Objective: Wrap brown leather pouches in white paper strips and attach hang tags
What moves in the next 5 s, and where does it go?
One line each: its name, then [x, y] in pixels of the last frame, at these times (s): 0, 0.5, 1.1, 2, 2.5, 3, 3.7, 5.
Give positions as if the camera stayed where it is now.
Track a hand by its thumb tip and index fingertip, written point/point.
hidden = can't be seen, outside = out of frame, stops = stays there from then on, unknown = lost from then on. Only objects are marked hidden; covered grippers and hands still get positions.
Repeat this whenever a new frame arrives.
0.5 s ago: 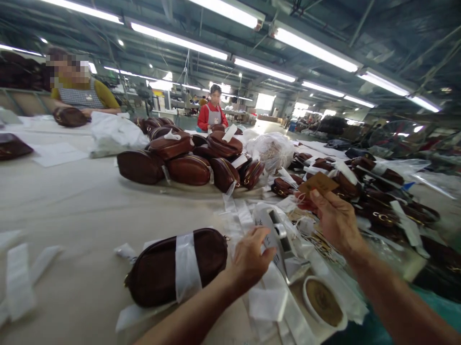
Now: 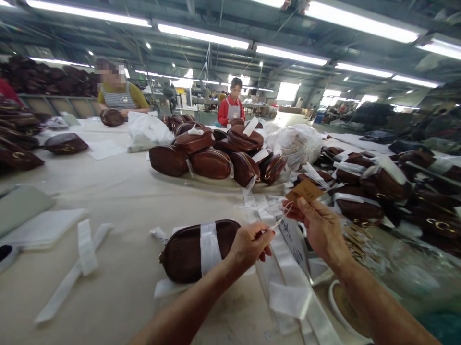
brown leather pouch with white band: [200, 250] [200, 250] [200, 250] [189, 259] [186, 258] [182, 257] [178, 260] [150, 267]
brown cardboard hang tag: [304, 193] [284, 222] hidden hidden hidden hidden hidden hidden
left hand: [275, 232]/[273, 239] [249, 223]/[245, 231] [212, 262]/[211, 270] [159, 269]/[170, 254] [162, 260]/[167, 251] [160, 261]/[163, 252] [160, 263]/[162, 257] [128, 269]/[131, 266]
right hand: [299, 199]/[290, 199] [279, 226]/[273, 223] [210, 262]/[203, 257] [157, 244]/[164, 250] [152, 240]/[158, 244] [151, 245]/[161, 252] [161, 249]/[168, 257] [154, 255]/[157, 263]

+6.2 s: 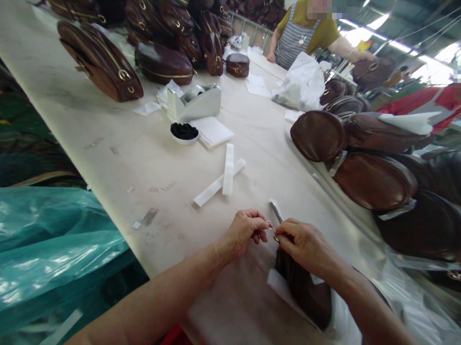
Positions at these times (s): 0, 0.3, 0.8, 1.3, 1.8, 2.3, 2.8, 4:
brown leather pouch with white band: [322, 286] [322, 286] [341, 304] [341, 304] [341, 304] [341, 304] [341, 304] outside
brown cardboard hang tag: hidden hidden [309, 268] [287, 261] [282, 239] [291, 227] [287, 228] [278, 231]
left hand: [269, 227]/[269, 227] [276, 240]/[277, 229] [279, 236]/[274, 234] [283, 240]/[274, 238] [281, 241]/[276, 238] [266, 217]/[263, 220] [270, 218]/[268, 217] [274, 225]/[262, 218]
right hand: [281, 236]/[275, 241] [282, 234]/[276, 240] [288, 248]/[280, 238] [289, 237]/[279, 234] [287, 245]/[278, 238] [295, 228]/[292, 228] [286, 224]/[282, 219] [303, 228]/[295, 225]

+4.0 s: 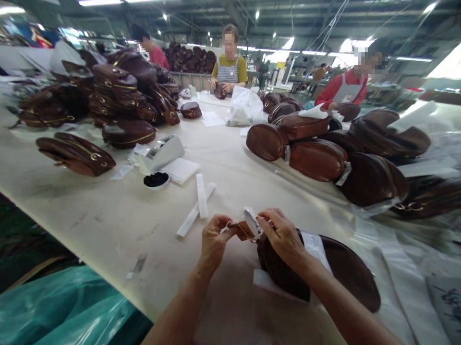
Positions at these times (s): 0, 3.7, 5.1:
brown leather pouch with white flap: hidden outside [343, 282]
left hand: [239, 227]/[230, 225] [341, 247]/[340, 241] [333, 271]/[327, 260]
right hand: [259, 220]/[257, 220] outside [360, 284]/[363, 274]

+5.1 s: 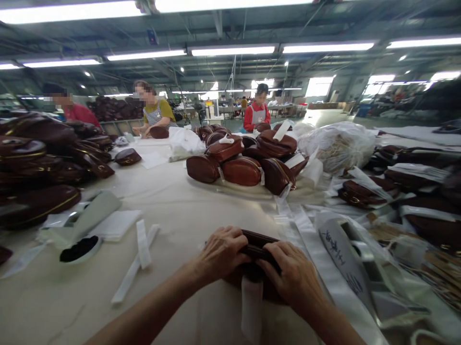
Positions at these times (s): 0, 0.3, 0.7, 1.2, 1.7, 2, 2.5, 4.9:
brown leather pouch with white flap: [254, 264] [256, 266] [248, 271] [266, 270] [248, 258] [247, 256] [215, 240] [263, 269]
left hand: [248, 259]/[243, 252] [249, 253]/[242, 247] [242, 252]/[242, 241] [240, 264]/[243, 249] [241, 242]/[239, 237] [240, 245]/[238, 238] [207, 218]/[206, 215] [258, 249]/[256, 250]
right hand: [261, 259]/[263, 250] [264, 250]/[269, 238] [251, 255]/[257, 250] [313, 283]/[307, 263] unknown

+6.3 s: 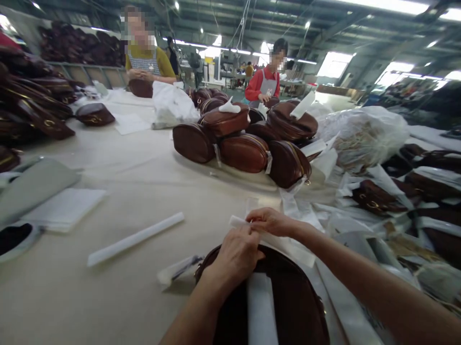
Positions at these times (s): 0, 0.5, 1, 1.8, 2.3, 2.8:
short white paper strip: [272, 240] [264, 240] [261, 241] [219, 241] stops
translucent white wrapping strip: [252, 205] [252, 205] [252, 205] [259, 218] [264, 265] [258, 276]
left hand: [259, 253]/[256, 246] [260, 253]/[255, 247] [260, 254]/[254, 248] [259, 255]/[252, 251] [245, 251]/[250, 236] [239, 252]/[248, 243]
right hand: [249, 229]/[247, 229] [253, 237]/[241, 233] [264, 250]/[260, 247] [256, 227]/[257, 227] [271, 269]/[259, 268] [268, 309]/[256, 307]

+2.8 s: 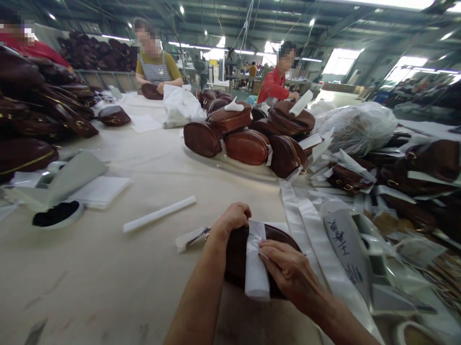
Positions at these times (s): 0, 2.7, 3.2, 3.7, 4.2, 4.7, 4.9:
brown leather pouch with white flap: [258, 259] hidden hidden hidden [257, 246] [256, 241] [257, 240]
translucent white wrapping strip: [257, 235] hidden hidden hidden [262, 233] [259, 227] [259, 225]
long white paper strip: hidden hidden [387, 191] outside [288, 291] [293, 280] [293, 276]
right hand: [264, 256]/[256, 257] [363, 199]/[368, 199] [397, 185]/[392, 188] outside [254, 287]/[253, 293] [258, 278]/[255, 277] [259, 279]/[255, 278]

